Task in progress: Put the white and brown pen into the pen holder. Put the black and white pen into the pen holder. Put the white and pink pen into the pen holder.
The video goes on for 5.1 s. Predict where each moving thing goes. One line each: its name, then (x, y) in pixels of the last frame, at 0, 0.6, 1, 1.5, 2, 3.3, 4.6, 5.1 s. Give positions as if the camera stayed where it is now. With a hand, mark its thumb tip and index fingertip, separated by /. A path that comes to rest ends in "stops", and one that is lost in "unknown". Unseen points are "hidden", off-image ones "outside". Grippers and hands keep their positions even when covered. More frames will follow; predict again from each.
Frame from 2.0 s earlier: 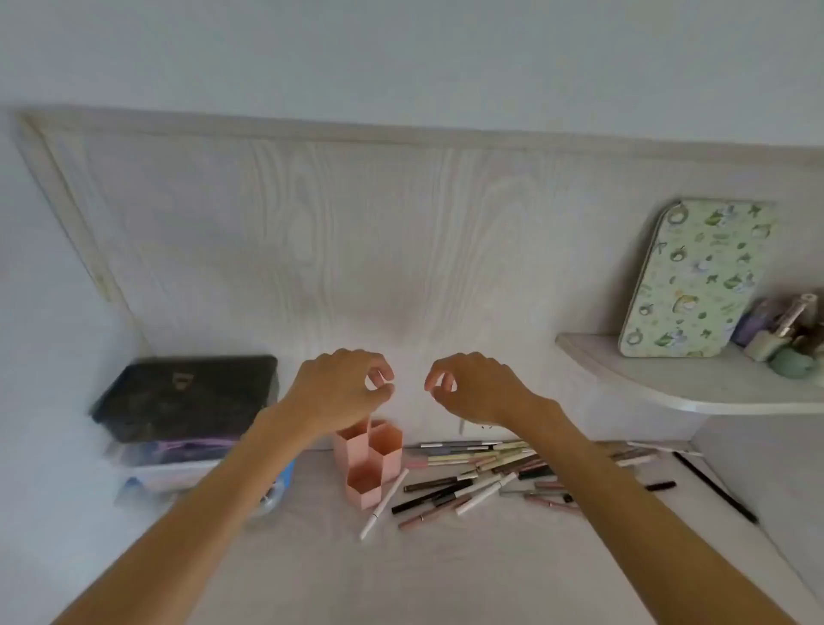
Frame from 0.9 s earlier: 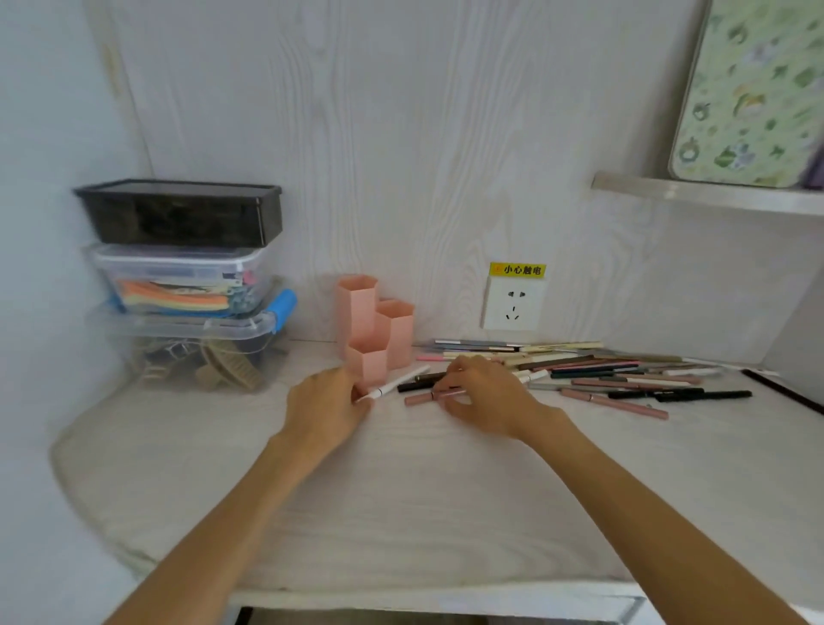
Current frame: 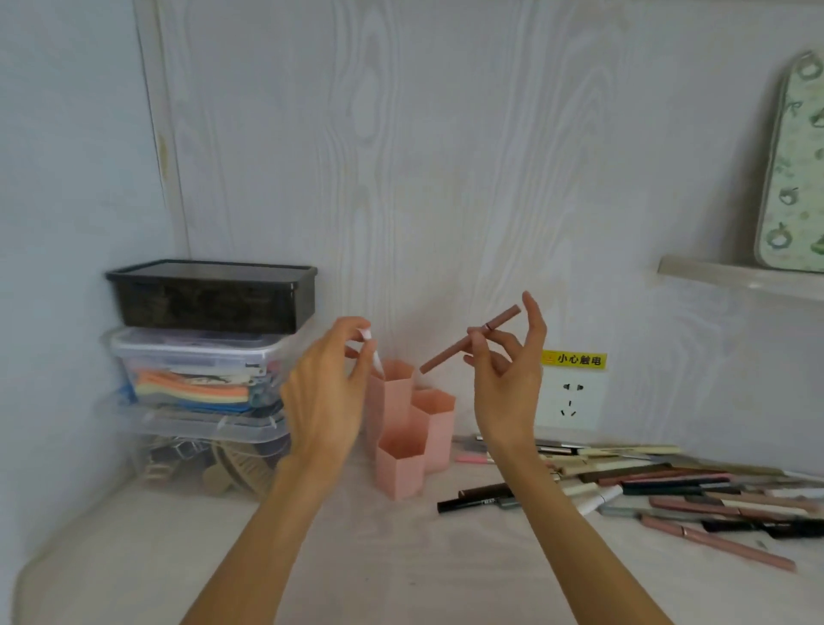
white pen: (375, 353) (396, 379) stops
pinkish-brown pen: (470, 339) (420, 353) hidden hidden hidden hidden hidden hidden
black pen: (469, 501) (469, 501) (469, 501) (473, 492) (450, 450) (435, 409) stops
dark brown pen: (483, 491) (483, 491) (483, 491) (476, 484) (470, 478) (466, 398) stops
white pen with gray cap: (554, 494) (554, 494) (554, 494) (554, 494) (554, 494) (554, 494) (376, 359) hidden
white pen: (597, 501) (597, 501) (597, 501) (597, 501) (597, 501) (597, 501) (548, 493) (518, 435)
left hand: (371, 344)/(363, 327) (371, 403)/(358, 372) (420, 428)/(417, 413) (448, 488)/(443, 476) (406, 405)/(423, 399) (395, 438)/(396, 373) (344, 360)/(342, 341) (399, 408)/(379, 357)
right hand: (478, 329)/(523, 293) (420, 359)/(422, 326) (500, 432)/(480, 419) (494, 487)/(476, 466) (485, 486)/(472, 468) (490, 415)/(481, 382) (533, 485)/(525, 467) (512, 443)/(512, 434)

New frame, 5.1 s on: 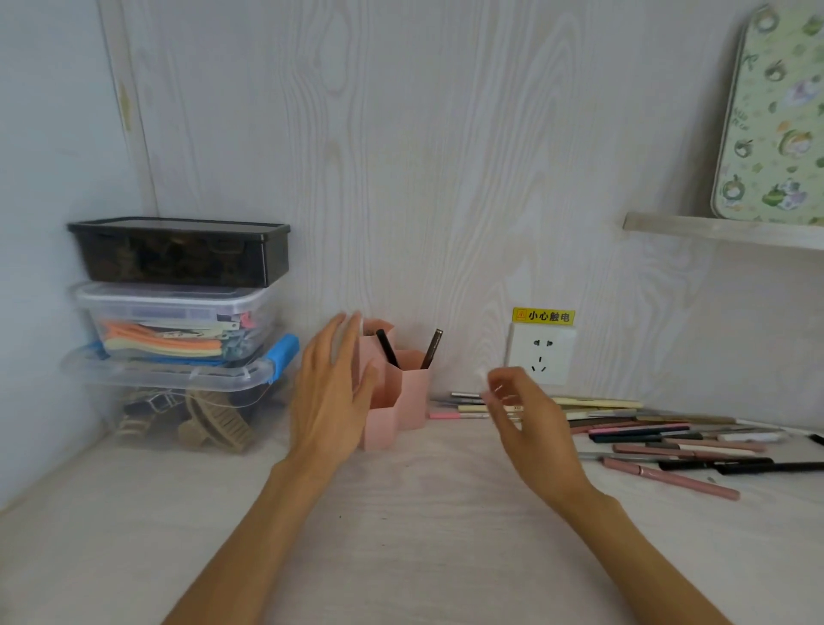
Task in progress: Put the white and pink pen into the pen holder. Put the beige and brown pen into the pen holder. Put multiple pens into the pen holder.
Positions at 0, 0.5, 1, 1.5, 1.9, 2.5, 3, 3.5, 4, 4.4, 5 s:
white pen: (487, 379) (493, 321) (403, 309) (389, 334) stops
thin pink and silver pen: (461, 415) (461, 415) (461, 415) (461, 415) (461, 415) (469, 425) (344, 278) (377, 322) stops
cream pen: hidden hidden hidden hidden (482, 416) (480, 435) (467, 438) (478, 422) (510, 330) (396, 334) (369, 377)
pink hexagonal pen holder: (391, 387) (409, 384) (396, 389) (392, 380) (410, 382) (410, 382) (410, 382) (410, 382) (403, 389) (384, 388) (398, 386)
left hand: (373, 361)/(353, 311) (427, 417)/(382, 383) (429, 415)/(385, 385) (417, 417)/(365, 373) (455, 432)/(467, 416) (441, 414)/(450, 400) (310, 245)/(289, 236) (373, 351)/(340, 316) (417, 414)/(387, 392) (411, 412)/(388, 396) (398, 416)/(362, 436)
right hand: (482, 390)/(483, 381) (528, 299)/(556, 273) (406, 300)/(411, 276) (478, 361)/(466, 353) (509, 427)/(494, 400) (487, 436)/(468, 423) (469, 436)/(455, 431) (481, 425)/(472, 416) (523, 316)/(556, 278) (395, 319)/(404, 277) (456, 383)/(430, 360)

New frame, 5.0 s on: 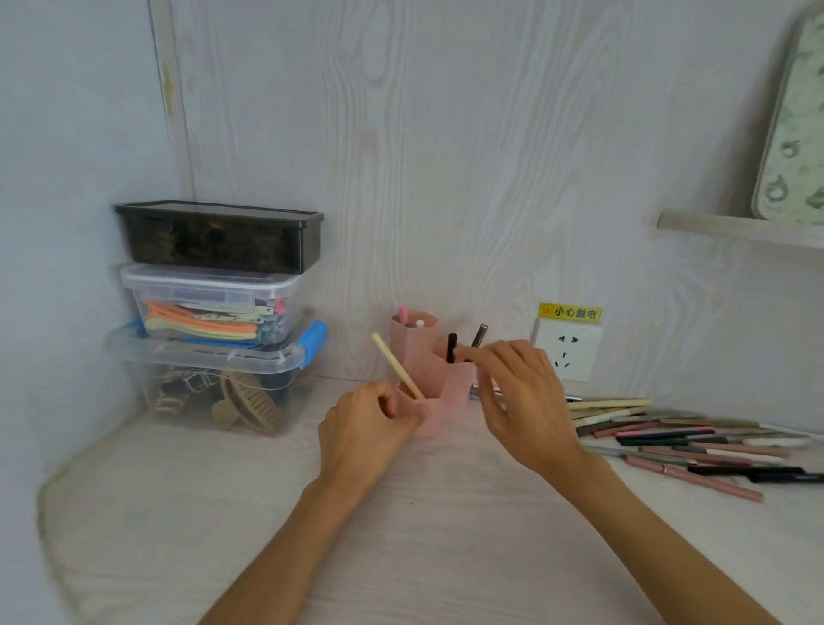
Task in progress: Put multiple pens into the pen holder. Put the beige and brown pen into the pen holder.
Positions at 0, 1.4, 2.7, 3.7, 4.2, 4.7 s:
thin brown pen: (595, 427) (490, 382) (421, 317) hidden hidden hidden
golden-brown pen: hidden (515, 439) (582, 371) (435, 312) stops
beige and white pen: hidden hidden (567, 427) (476, 444) (455, 410) (380, 309)
left hand: (426, 405)/(392, 423) (465, 345)/(468, 336) (544, 452)/(551, 431) (429, 465)/(427, 446) (433, 405)/(438, 402) (332, 267)/(329, 246)
right hand: (486, 375)/(461, 351) (506, 438)/(496, 415) (640, 358)/(652, 357) (445, 294)/(434, 293) (504, 406)/(500, 411) (472, 439)/(459, 434)

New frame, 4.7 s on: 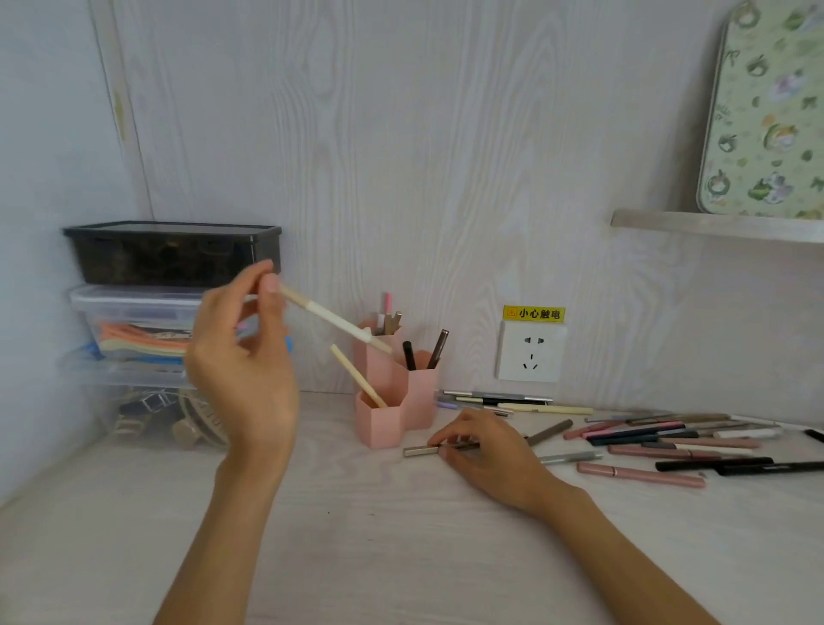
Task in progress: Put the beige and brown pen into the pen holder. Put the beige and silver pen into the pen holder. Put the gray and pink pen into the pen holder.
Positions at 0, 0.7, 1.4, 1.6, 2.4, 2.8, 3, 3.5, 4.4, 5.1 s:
beige and white pen: (335, 320) (351, 286) (370, 317) stops
silver-bronze pen: (444, 448) (449, 446) (509, 365) (513, 335) (310, 308) (310, 308) (310, 308) (310, 308) hidden hidden
gray pen: (566, 457) (566, 457) (566, 457) (566, 457) (566, 457) (566, 457) (566, 457) (566, 457) (566, 457) (678, 519)
dusty pink pen: (640, 475) (640, 475) (640, 475) (640, 475) (640, 475) (640, 475) (640, 475) (640, 475) (640, 475) outside
pink hexagonal pen holder: (393, 387) (393, 387) (393, 387) (394, 385) (390, 383) (351, 377) (363, 376) (391, 386) (404, 386) (404, 386)
left hand: (265, 279)/(265, 259) (318, 235)/(310, 211) (368, 379)/(318, 353) (397, 397)/(358, 389) (400, 406)/(370, 392) (359, 403)/(337, 399) (374, 403)/(346, 399) (393, 410)/(371, 396) (492, 451)/(487, 434) (681, 539)/(661, 534)
right hand: (437, 446)/(425, 441) (440, 442)/(428, 438) (502, 372)/(501, 361) (546, 320)/(566, 309) (421, 296)/(408, 292) (440, 411)/(442, 391) (449, 418)/(446, 404) (473, 422)/(477, 407) (535, 386)/(527, 388) (805, 577)/(795, 566)

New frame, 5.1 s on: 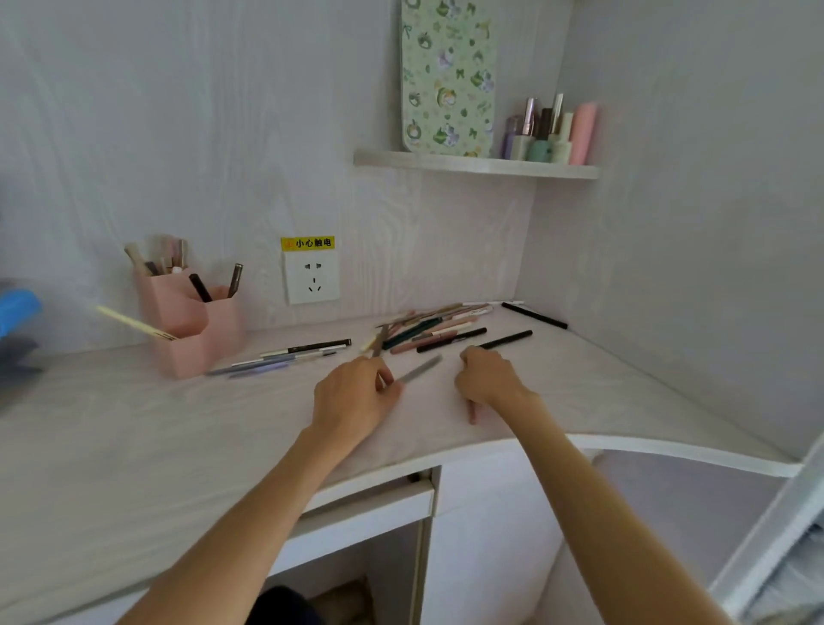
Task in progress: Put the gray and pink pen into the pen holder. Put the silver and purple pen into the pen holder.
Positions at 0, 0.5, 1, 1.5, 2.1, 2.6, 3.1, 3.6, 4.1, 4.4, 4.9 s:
gray pen: (417, 371) (321, 374) (247, 353) (108, 278) (121, 322) (151, 329) (132, 318) (116, 268) (122, 307) stops
dusty pink pen: (470, 399) (451, 374) (353, 341) (294, 321) (258, 291) (107, 253) (117, 244) hidden hidden hidden hidden
thin silver and rose-gold pen: hidden hidden hidden (266, 353) (266, 353) (266, 353) (266, 353) (266, 353) (266, 353) (266, 353) (249, 359)
left hand: (402, 375)/(395, 377) (298, 372)/(293, 373) (242, 348)/(239, 345) (77, 254)/(25, 234) (148, 326)/(49, 282) (165, 331)/(149, 340) (134, 318)/(128, 319) (84, 251)/(64, 236) (188, 318)/(178, 314) (186, 337)/(177, 350) (220, 353)/(202, 347)
right hand: (467, 376)/(466, 373) (453, 350)/(462, 337) (361, 324)/(361, 319) (314, 310)/(307, 298) (296, 282)/(313, 265) (160, 249)/(175, 213) (163, 281)/(158, 269) (292, 329)/(283, 314) (296, 332)/(279, 328) (296, 345)/(271, 340) (274, 366)/(263, 362)

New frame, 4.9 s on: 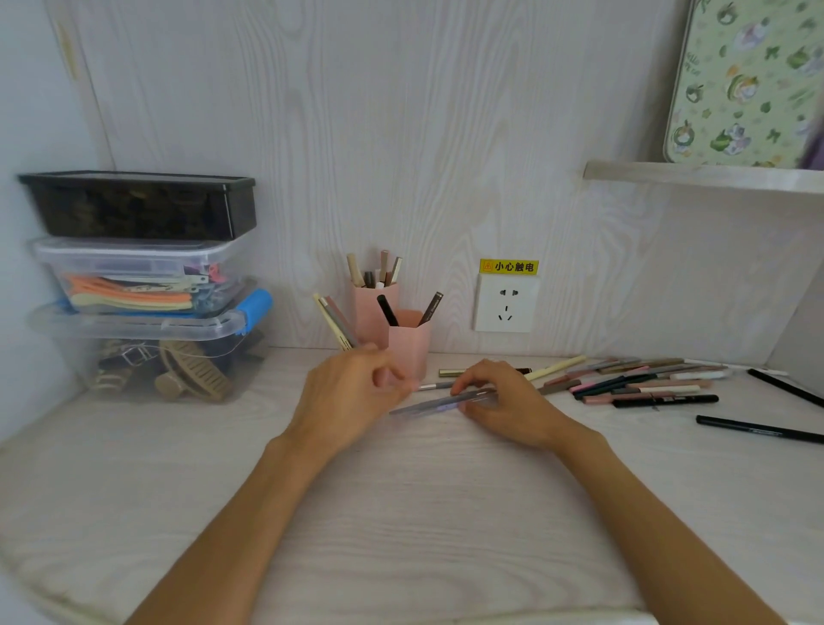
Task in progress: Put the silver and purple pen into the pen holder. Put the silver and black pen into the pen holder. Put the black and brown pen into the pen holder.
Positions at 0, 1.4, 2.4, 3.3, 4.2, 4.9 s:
thin silver and rose-gold pen: (433, 387) (316, 274) (344, 315) stops
purple and silver pen: (448, 406) (429, 396) (438, 384) (384, 271) hidden hidden
thin silver-gray pen: (435, 403) (435, 403) hidden (447, 390) (337, 291) (370, 273)
black pen with gold cap: (483, 372) (483, 372) (483, 372) (483, 372) (459, 381) (444, 395)
left hand: (417, 382)/(400, 371) (322, 276)/(283, 237) (394, 387)/(391, 378) (400, 393)/(400, 394) (286, 241)/(288, 228) (360, 276)/(369, 255)
right hand: (460, 403)/(450, 395) (452, 398)/(456, 397) (471, 368)/(467, 364) (381, 251)/(384, 251) (462, 379)/(446, 373) (446, 395)/(431, 387)

